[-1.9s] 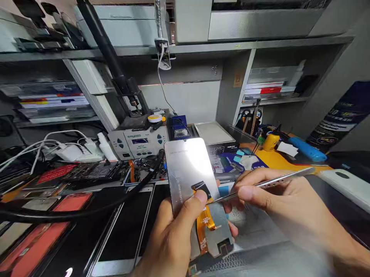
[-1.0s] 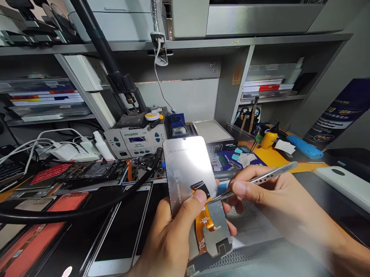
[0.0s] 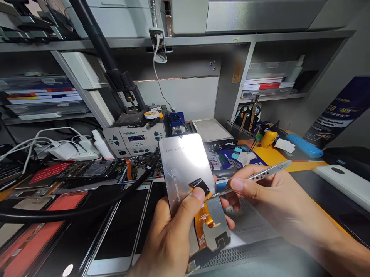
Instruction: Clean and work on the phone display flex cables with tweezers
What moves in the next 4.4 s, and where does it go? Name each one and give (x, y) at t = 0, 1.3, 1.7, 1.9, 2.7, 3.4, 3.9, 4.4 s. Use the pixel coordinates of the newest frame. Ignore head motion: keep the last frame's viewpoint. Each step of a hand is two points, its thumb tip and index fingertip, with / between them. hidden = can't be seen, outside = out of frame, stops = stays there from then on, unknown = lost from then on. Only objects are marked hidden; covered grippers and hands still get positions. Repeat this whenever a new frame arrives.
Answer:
silver-backed phone display with orange flex cable: (193, 199) (189, 195) (188, 195) (187, 195) (184, 195) (184, 195) (185, 194) (190, 195)
left hand: (199, 186)/(210, 199) (199, 179)/(205, 181) (199, 179)/(206, 180) (198, 179)/(207, 182) (194, 179)/(199, 176) (193, 178)/(196, 176) (195, 180)/(199, 180) (199, 185)/(203, 189)
right hand: (232, 182)/(233, 191) (233, 179)/(232, 190) (231, 178)/(232, 191) (229, 178)/(232, 193) (230, 176)/(230, 189) (229, 175)/(229, 190) (228, 180)/(229, 193) (224, 184)/(228, 200)

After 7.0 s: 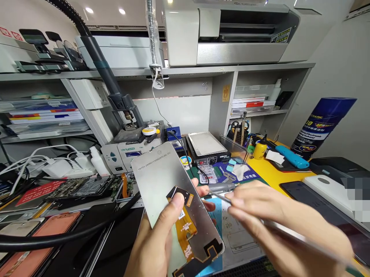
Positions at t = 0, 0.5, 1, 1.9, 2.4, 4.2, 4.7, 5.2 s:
silver-backed phone display with orange flex cable: (176, 211) (187, 212) (187, 206) (213, 233) (213, 237) stops
perforated metal tweezers: (269, 224) (252, 178) (264, 169) (268, 170) (270, 258) (260, 180) (268, 217) (266, 225)
left hand: (181, 193)/(190, 184) (195, 196)/(190, 193) (196, 196)/(197, 195) (214, 216)/(207, 203) (192, 190)/(198, 195) (202, 201)/(203, 217) (206, 205)/(207, 218) (211, 206)/(205, 209)
right hand: (240, 212)/(231, 211) (234, 175)/(235, 187) (244, 163)/(242, 171) (243, 170)/(231, 173) (265, 251)/(227, 228) (238, 175)/(229, 188) (230, 213)/(229, 212) (231, 215)/(226, 216)

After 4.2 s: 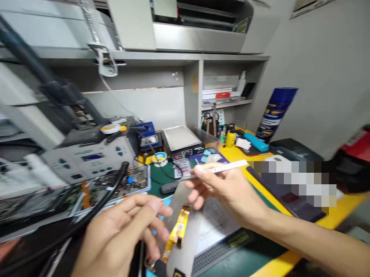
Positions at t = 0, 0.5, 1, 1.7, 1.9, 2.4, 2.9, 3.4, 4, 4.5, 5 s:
perforated metal tweezers: (215, 170) (217, 205) (214, 214) (215, 213) (214, 213) (213, 212) (210, 214) (211, 210) (207, 192) (205, 188) (203, 188)
left hand: (160, 201)/(164, 216) (162, 205)/(165, 218) (166, 205)/(164, 208) (159, 205)/(166, 223) (161, 206)/(168, 224) (161, 206)/(169, 222) (161, 205)/(168, 223) (161, 207)/(169, 223) (162, 206)/(169, 219) (165, 208)/(170, 218) (167, 208)/(172, 217)
right hand: (194, 168)/(188, 182) (186, 208)/(184, 208) (186, 210)/(180, 212) (185, 212)/(181, 213) (183, 214)/(178, 215) (188, 209)/(181, 212) (188, 211)/(180, 218) (185, 210)/(184, 212) (187, 198)/(181, 198) (188, 194)/(184, 203) (187, 192)/(183, 203)

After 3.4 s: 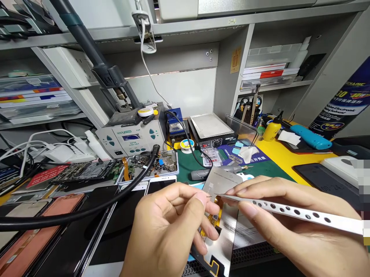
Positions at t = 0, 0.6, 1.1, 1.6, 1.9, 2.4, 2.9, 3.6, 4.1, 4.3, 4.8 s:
perforated metal tweezers: (283, 209) (270, 186) (267, 181) (265, 180) (275, 188) (268, 179) (255, 178) (252, 178) (256, 177) (254, 177) (250, 178)
left hand: (205, 191)/(213, 210) (210, 191)/(218, 207) (213, 194)/(217, 205) (215, 194)/(219, 205) (211, 192)/(220, 215) (210, 194)/(217, 211) (212, 197)/(221, 213) (213, 199)/(223, 212) unknown
right hand: (238, 201)/(238, 203) (239, 188)/(230, 187) (241, 184)/(235, 193) (240, 181)/(234, 192) (243, 194)/(237, 197) (244, 181)/(237, 193) (235, 176)/(233, 193) (238, 174)/(232, 196) (240, 173)/(235, 199) (239, 174)/(235, 202) (238, 173)/(227, 198)

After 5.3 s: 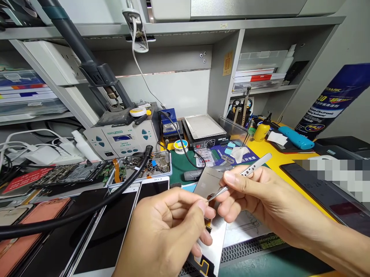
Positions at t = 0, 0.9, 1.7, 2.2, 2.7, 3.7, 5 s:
perforated metal tweezers: (240, 176) (243, 171) (273, 199) (274, 199) (272, 199) (269, 197) (248, 174)
left hand: (207, 202)/(213, 216) (204, 197)/(209, 214) (202, 195)/(208, 215) (199, 198)/(208, 217) (197, 193)/(208, 214) (201, 201)/(207, 213) (212, 206)/(213, 215)
right hand: (226, 174)/(218, 198) (228, 167)/(223, 189) (229, 207)/(223, 202) (228, 208)/(222, 205) (227, 205)/(222, 205) (230, 203)/(227, 201) (228, 176)/(225, 194)

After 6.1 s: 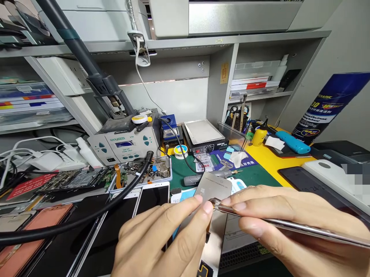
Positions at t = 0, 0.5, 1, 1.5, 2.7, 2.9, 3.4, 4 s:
perforated metal tweezers: (286, 225) (290, 227) (286, 191) (282, 181) (288, 171) (291, 170) (295, 160) (242, 150)
right hand: (238, 220)/(235, 220) (238, 220)/(235, 222) (239, 192)/(234, 195) (234, 182)/(230, 191) (248, 174)/(236, 178) (252, 174)/(238, 176) (253, 160)/(248, 178) (232, 159)/(231, 175)

